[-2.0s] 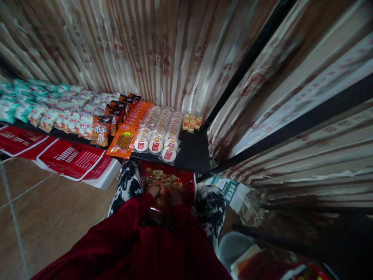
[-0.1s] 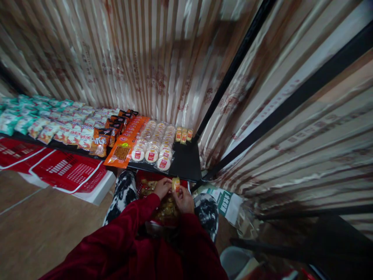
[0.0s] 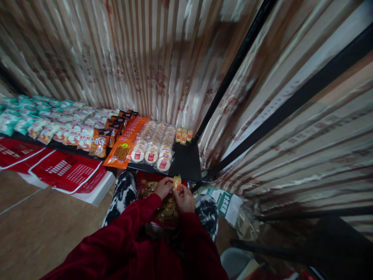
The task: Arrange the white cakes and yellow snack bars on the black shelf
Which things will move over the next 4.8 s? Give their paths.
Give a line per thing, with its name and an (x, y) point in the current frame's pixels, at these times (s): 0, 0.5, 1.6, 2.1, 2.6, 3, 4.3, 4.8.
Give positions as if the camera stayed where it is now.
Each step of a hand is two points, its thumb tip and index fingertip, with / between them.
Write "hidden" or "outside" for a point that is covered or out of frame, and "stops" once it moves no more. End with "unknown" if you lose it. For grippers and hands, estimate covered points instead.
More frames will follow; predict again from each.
yellow wrapped snack bar: (177, 184) (183, 174) (190, 162) (192, 155) (193, 149) (194, 144) hidden hidden
left hand: (173, 185)/(174, 183) (177, 179)/(178, 172) (188, 169)/(188, 164) (190, 161)/(191, 158) (193, 155)/(192, 153) (194, 151)/(194, 150) unknown
right hand: (175, 188)/(178, 186) (180, 179)/(183, 177) unknown

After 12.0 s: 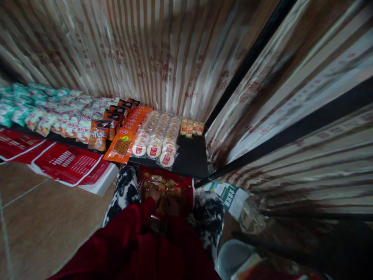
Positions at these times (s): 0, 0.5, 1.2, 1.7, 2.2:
yellow wrapped snack bar: hidden (168, 190) (176, 186) (181, 181) (186, 172)
right hand: (166, 201)/(162, 198) (171, 198)/(170, 195) (179, 194)/(177, 190) (186, 190)/(183, 184) (189, 182)/(189, 174)

